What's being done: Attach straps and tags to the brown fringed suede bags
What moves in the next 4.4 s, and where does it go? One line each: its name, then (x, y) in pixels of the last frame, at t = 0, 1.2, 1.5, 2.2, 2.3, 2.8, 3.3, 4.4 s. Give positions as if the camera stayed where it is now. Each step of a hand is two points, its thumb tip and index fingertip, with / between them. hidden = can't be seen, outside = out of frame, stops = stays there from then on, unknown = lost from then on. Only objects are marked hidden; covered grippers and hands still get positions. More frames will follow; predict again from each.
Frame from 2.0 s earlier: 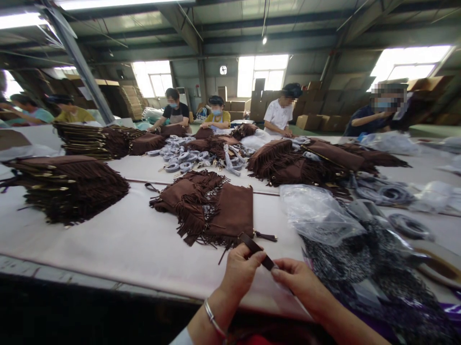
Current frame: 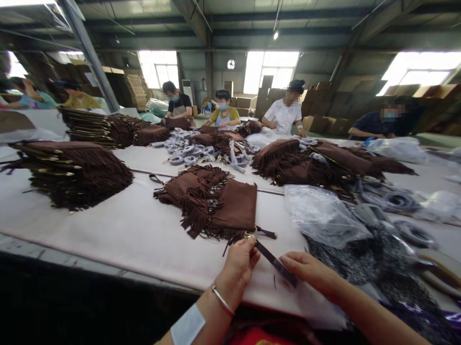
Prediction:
brown wrist strap with gold clasp: (274, 261) (281, 272) (281, 274) (272, 277) (271, 277) (271, 277) (263, 276) (248, 262)
long clear plastic sleeve: (300, 292) (291, 292) (286, 285) (277, 289) (277, 289) (279, 287) (268, 288) (249, 260)
left hand: (255, 237)/(252, 240) (258, 240)/(256, 243) (259, 242)/(257, 247) (246, 245)/(249, 248) (246, 245)/(248, 248) (243, 245)/(247, 245) (242, 240)/(244, 239) (251, 269)/(254, 272)
right hand: (279, 259)/(281, 271) (263, 243)/(264, 255) (256, 240)/(260, 250) (251, 241)/(249, 247) (251, 241)/(249, 246) (253, 240)/(255, 246) (250, 247)/(250, 248) (256, 242)/(253, 247)

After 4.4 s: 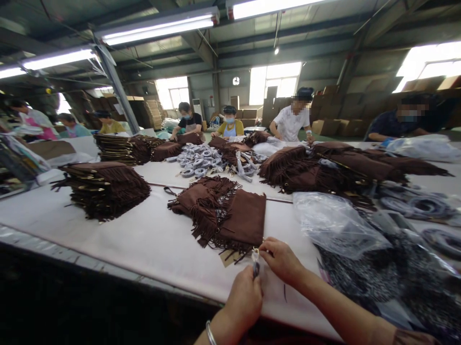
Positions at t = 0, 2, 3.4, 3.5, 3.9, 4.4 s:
brown wrist strap with gold clasp: (256, 270) (251, 291) (258, 291) (259, 293) (259, 293) (254, 301)
long clear plastic sleeve: (256, 268) (252, 302) (256, 302) (257, 304) (257, 302) (254, 305)
left hand: (258, 278)/(262, 281) (256, 254)/(256, 260) (262, 253)/(264, 261) (262, 254)/(265, 263) (261, 256)/(263, 256) (263, 272)/(263, 279)

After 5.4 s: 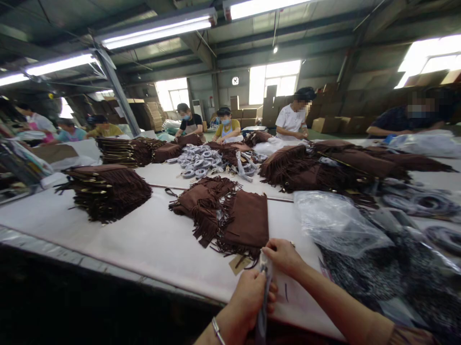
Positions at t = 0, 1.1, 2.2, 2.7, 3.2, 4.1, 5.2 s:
brown wrist strap with gold clasp: (264, 297) (258, 282) hidden hidden hidden (261, 272) (261, 301)
long clear plastic sleeve: (263, 303) (258, 280) hidden hidden hidden (261, 266) (260, 306)
piece of clear tape: hidden hidden hidden outside (385, 257) (265, 270) (265, 265)
right hand: (264, 248)/(266, 255) (262, 270)/(263, 277) unknown

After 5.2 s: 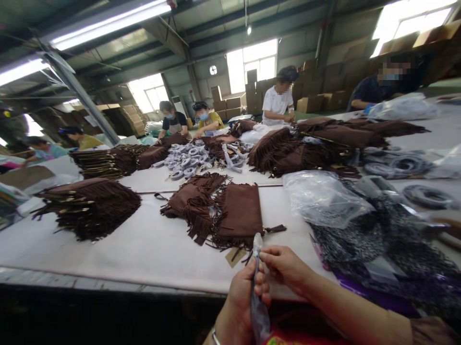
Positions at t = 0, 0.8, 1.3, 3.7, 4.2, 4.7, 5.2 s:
brown fringed suede bag: (239, 213) (241, 215) (241, 216) (248, 208) (250, 207) (252, 208) (253, 206)
brown wrist strap with gold clasp: (256, 287) (264, 262) (253, 254) (218, 236) stops
long clear plastic sleeve: (256, 292) (264, 259) (254, 252) (216, 236) stops
small clear plastic sleeve: hidden hidden hidden hidden hidden (312, 220) (277, 256)
left hand: (257, 257)/(261, 268) (266, 256)/(271, 264) (257, 261)/(258, 266) (273, 239)/(270, 242) stops
right hand: (258, 256)/(261, 262) (263, 241)/(256, 257) (266, 250)/(268, 257) unknown

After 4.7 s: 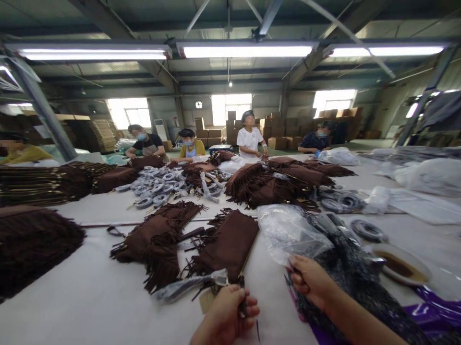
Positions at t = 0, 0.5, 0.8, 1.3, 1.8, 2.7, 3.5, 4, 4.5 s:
small clear plastic sleeve: (287, 261) (254, 311) (256, 311) (267, 326) (258, 326) (251, 290) (235, 296) (231, 308) (228, 312)
left hand: (249, 289)/(246, 292) (247, 290)/(247, 296) (252, 292)/(250, 298) (241, 274)/(244, 276) (246, 277)/(249, 280) (254, 284)/(255, 293) (238, 293)/(239, 300) (228, 297)/(234, 311) unknown
right hand: (286, 255)/(291, 266) (258, 298)/(259, 311) (252, 292)/(254, 304) (261, 310)/(265, 320) (255, 302)/(258, 311) (247, 272)/(251, 286) (235, 285)/(240, 294) (231, 293)/(235, 303) (232, 301)/(227, 307)

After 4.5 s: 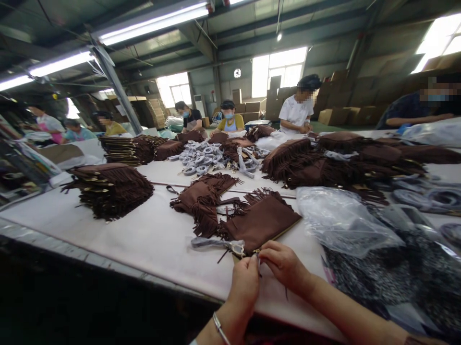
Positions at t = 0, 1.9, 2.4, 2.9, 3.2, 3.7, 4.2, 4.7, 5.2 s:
piece of clear tape: hidden hidden outside (339, 268) (264, 263) (257, 260) (261, 265) (261, 268) (259, 263)
right hand: (264, 258)/(258, 261) outside outside unknown

